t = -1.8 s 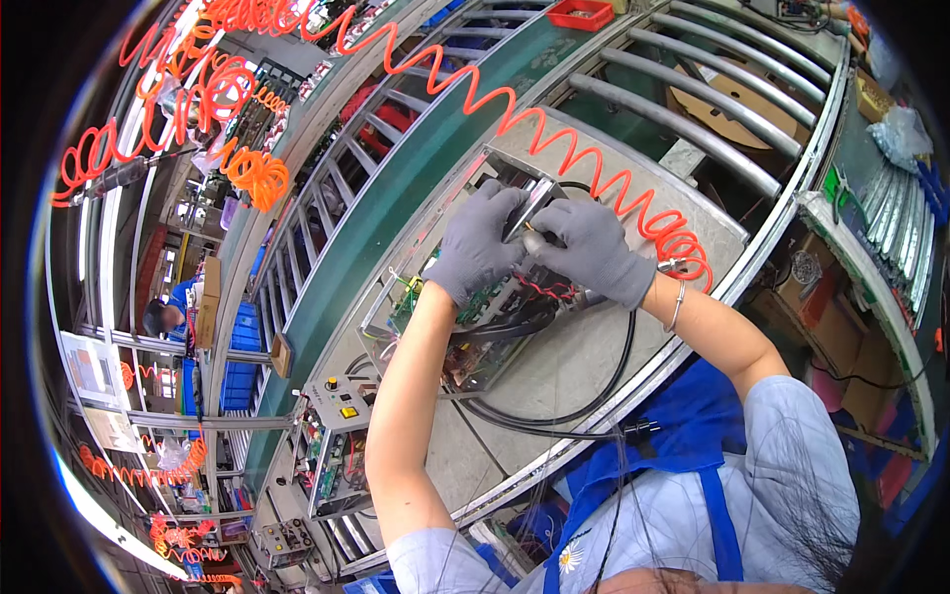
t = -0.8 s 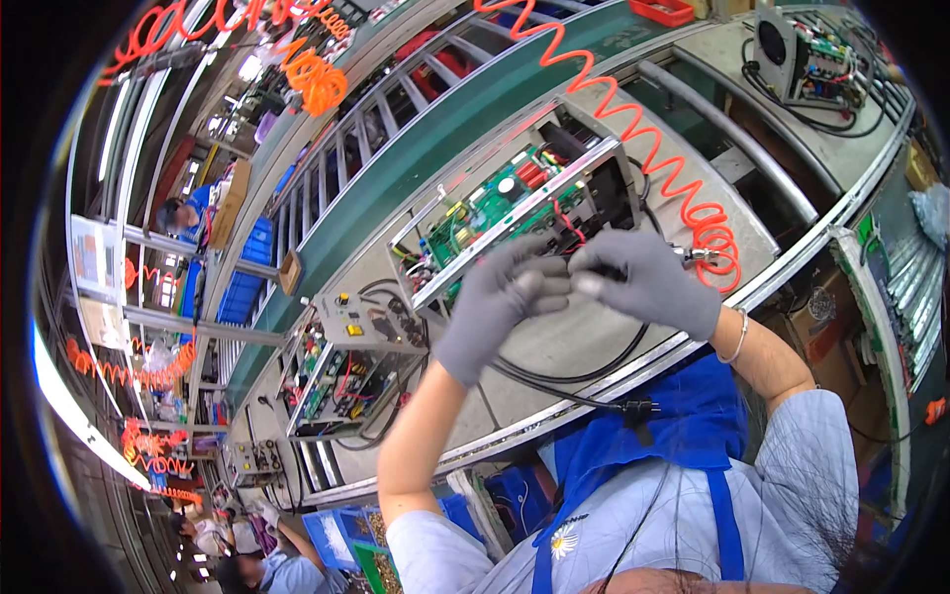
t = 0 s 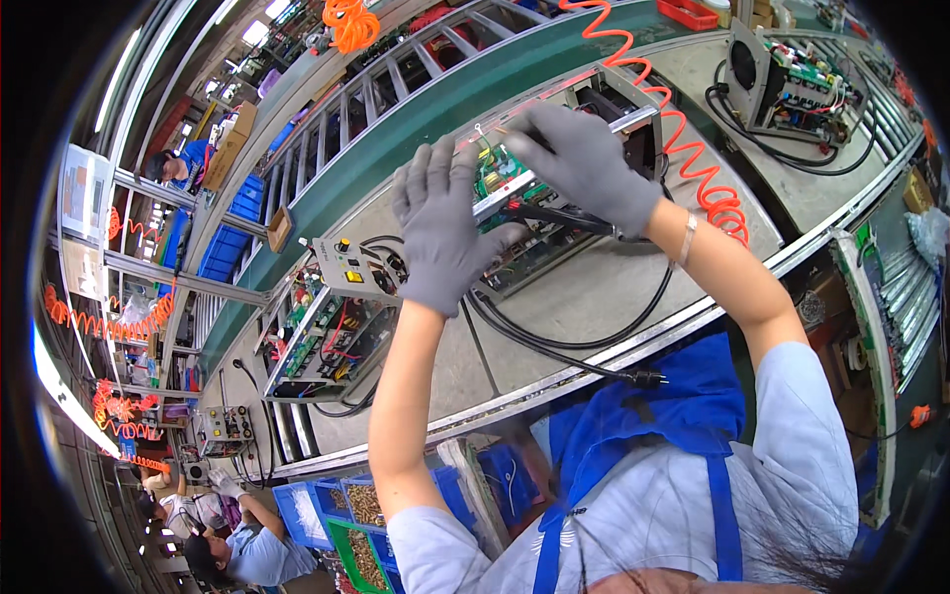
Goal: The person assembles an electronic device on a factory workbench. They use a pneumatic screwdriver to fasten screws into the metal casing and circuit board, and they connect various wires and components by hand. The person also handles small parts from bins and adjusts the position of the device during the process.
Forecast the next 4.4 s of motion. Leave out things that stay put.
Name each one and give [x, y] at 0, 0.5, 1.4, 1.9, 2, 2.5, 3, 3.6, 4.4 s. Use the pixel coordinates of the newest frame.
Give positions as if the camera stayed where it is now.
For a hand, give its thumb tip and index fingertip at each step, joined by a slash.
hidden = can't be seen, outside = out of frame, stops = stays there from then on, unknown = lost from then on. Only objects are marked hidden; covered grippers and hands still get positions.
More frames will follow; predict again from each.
open welding machine chassis with circuit boards: [546, 186] [549, 181] [552, 184] [548, 177] [544, 181] [516, 153] [505, 146] [530, 185] [539, 209]
left hand: [517, 215]/[474, 149] [515, 225]/[504, 175] [567, 339]/[520, 323] [491, 278]/[475, 270] [489, 278]/[477, 271] [443, 197]/[432, 209] [429, 171]/[422, 187] [453, 220]/[444, 242] [548, 253]/[596, 241]
right hand: [506, 140]/[519, 133] [496, 153]/[511, 138] [664, 283]/[661, 285] [657, 188]/[658, 184] [652, 187]/[656, 185] [605, 111]/[609, 110] [559, 91]/[574, 88] [605, 127]/[617, 124] [601, 295]/[590, 271]

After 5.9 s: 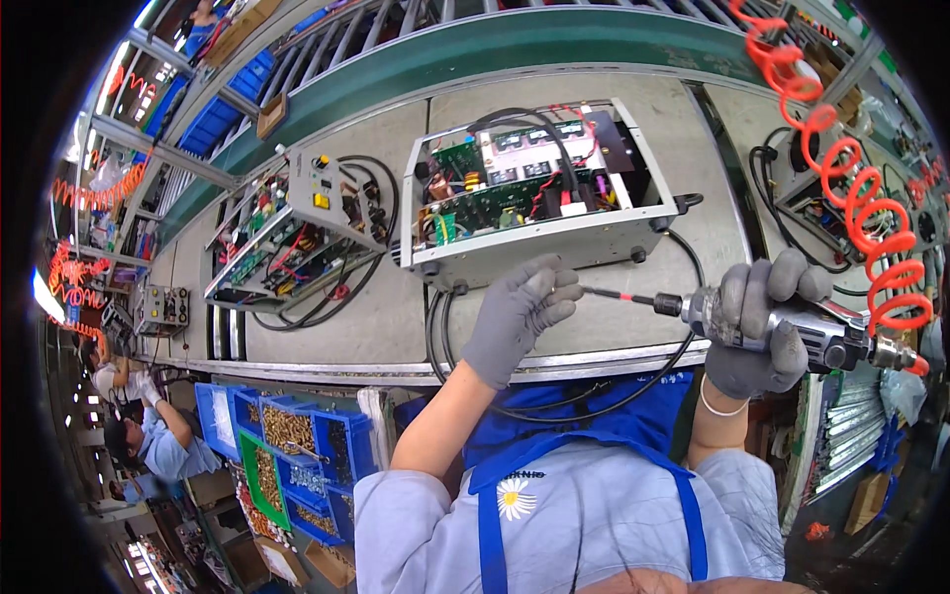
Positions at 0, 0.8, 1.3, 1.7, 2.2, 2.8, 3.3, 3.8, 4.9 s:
open welding machine chassis with circuit boards: [534, 193] [534, 193] [534, 193] [535, 191] [528, 205] [525, 212] [528, 202] [529, 207] [520, 209]
pneumatic screwdriver with orange coiled hose: [779, 327] [579, 318] [722, 178] [602, 11] [519, 2] [478, 8] [461, 14] [449, 21] [440, 18]
small brass screw: [577, 287] [456, 277] [456, 185] [459, 79] [462, 75] [450, 75] [449, 84] [449, 91] [458, 89]
left hand: [543, 273]/[558, 264] [434, 262]/[450, 251] [470, 127]/[481, 111] [490, 157]/[493, 154] [467, 154]/[454, 126] [474, 163]/[477, 133] [484, 129]/[481, 132] [479, 164]/[464, 124] [458, 162]/[465, 131]
right hand: [784, 336]/[812, 270] [551, 357]/[570, 245] [755, 177]/[759, 83] outside outside outside [423, 2]/outside [409, 6]/outside [408, 18]/[415, 15]

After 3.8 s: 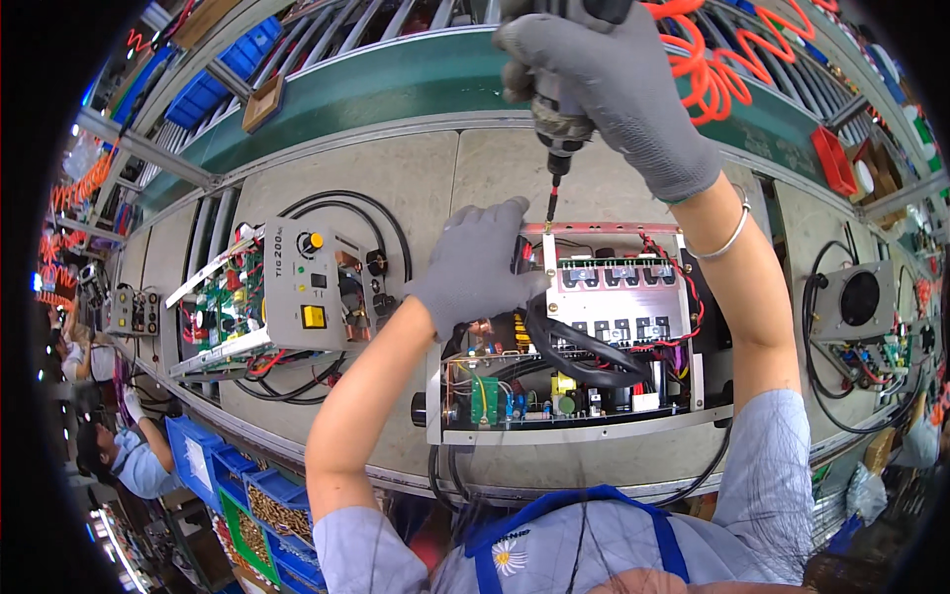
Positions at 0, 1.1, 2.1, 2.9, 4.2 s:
pneumatic screwdriver with orange coiled hose: [568, 74] [594, 64] [528, 38] [508, 62] [702, 82]
left hand: [534, 276]/[518, 205] [507, 270]/[519, 219] [496, 264]/[521, 248] [496, 265]/[523, 248] [493, 262]/[515, 246]
right hand: [509, 22]/[515, 6] [498, 46]/[512, 43] [451, 28]/[460, 31] [438, 22]/[448, 29] [572, 15]/outside

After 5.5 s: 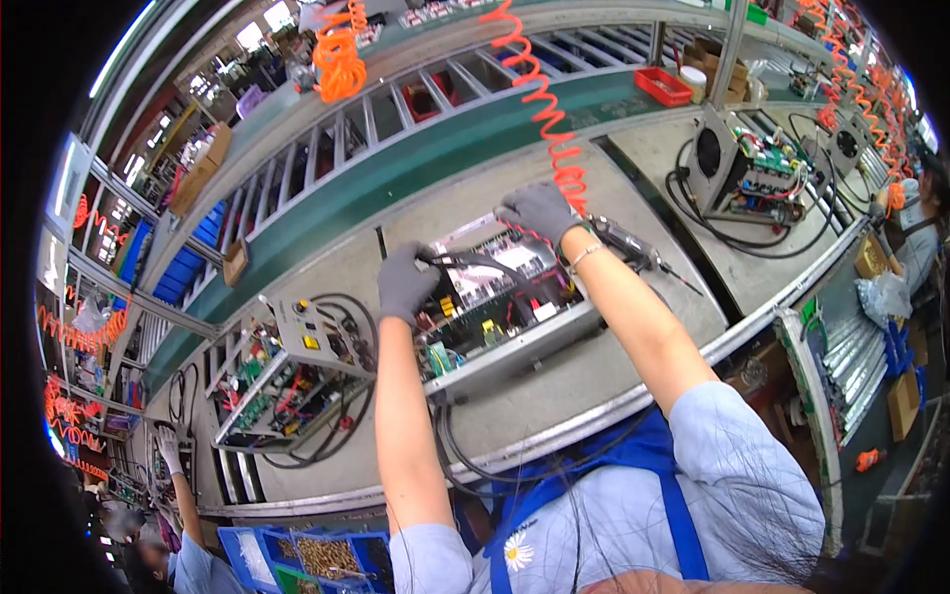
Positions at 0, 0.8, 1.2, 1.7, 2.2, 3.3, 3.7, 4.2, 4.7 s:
open welding machine chassis with circuit boards: [497, 300] [540, 302] [535, 299] [537, 307] [530, 314] [530, 326] [530, 327] [535, 304] [535, 357]
left hand: [431, 270]/[427, 257] [458, 262]/[457, 248] [459, 264]/[457, 251] [456, 271]/[455, 258] [456, 278]/[458, 267] [451, 286]/[454, 265] [453, 282]/[454, 257] [465, 245]/[456, 256] [481, 318]/[448, 305]
right hand: [498, 216]/[510, 212] [804, 257]/[776, 212] [757, 235]/[736, 183] [677, 220]/[661, 195] [598, 171]/[593, 165] [553, 161]/[558, 154] [569, 170]/[577, 165] [547, 185]/[543, 181] [503, 264]/[496, 254]

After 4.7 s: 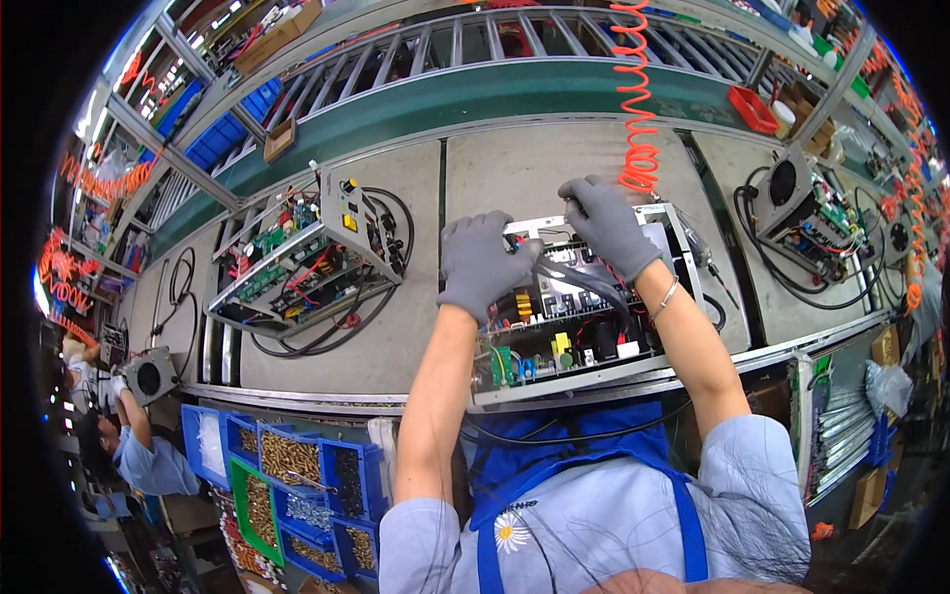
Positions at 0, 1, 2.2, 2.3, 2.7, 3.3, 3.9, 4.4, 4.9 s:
hand screwdriver with worn handle: [304, 480] [304, 480] [304, 480] [304, 480] [304, 480] [303, 283] [602, 159] [593, 147] [555, 149]
left hand: [536, 247]/[506, 225] [528, 237]/[505, 223] [250, 418]/[247, 411] [248, 463]/[240, 457] [249, 478]/[246, 473] [302, 272]/[301, 263] [503, 219]/[486, 184] [537, 219]/[511, 215] [530, 253]/[517, 218]
right hand: [573, 203]/[569, 192] [569, 199]/[568, 189] [583, 186]/[573, 173] [584, 186]/[573, 173] [590, 183]/[580, 168] [592, 184]/[579, 163] [635, 157]/[621, 141] [634, 99]/[582, 124] [569, 75]/[550, 134]

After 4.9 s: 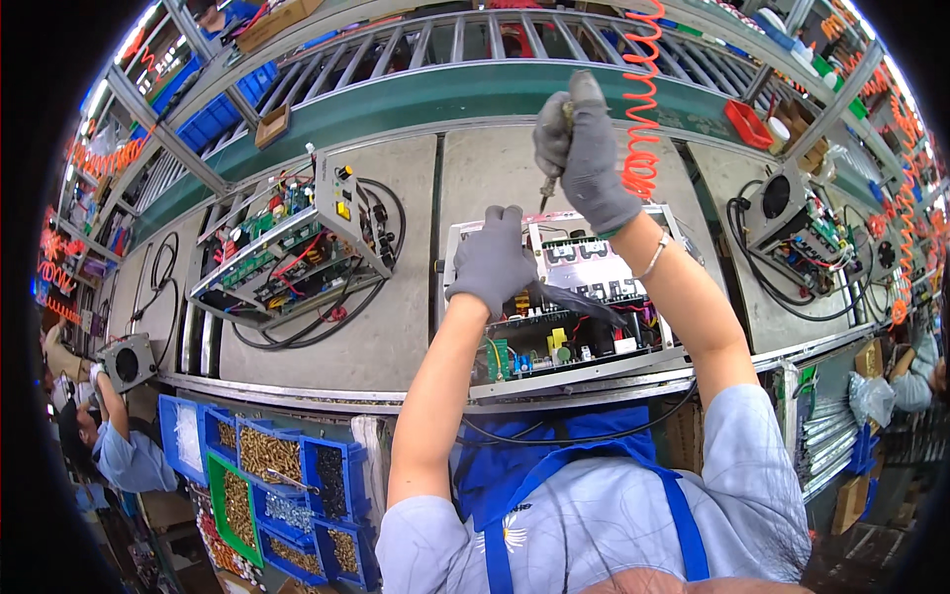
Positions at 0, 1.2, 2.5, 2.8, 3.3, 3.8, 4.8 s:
hand screwdriver with worn handle: [560, 148] [517, 155] [572, 198] [579, 248] [565, 300] [568, 169] [564, 208]
right hand: [585, 74]/[560, 131] [492, 75]/[500, 122] [584, 163]/[567, 211] [581, 240]/[576, 257] [548, 318]/[560, 295] [597, 107]/[573, 168] [568, 189]/[558, 220]

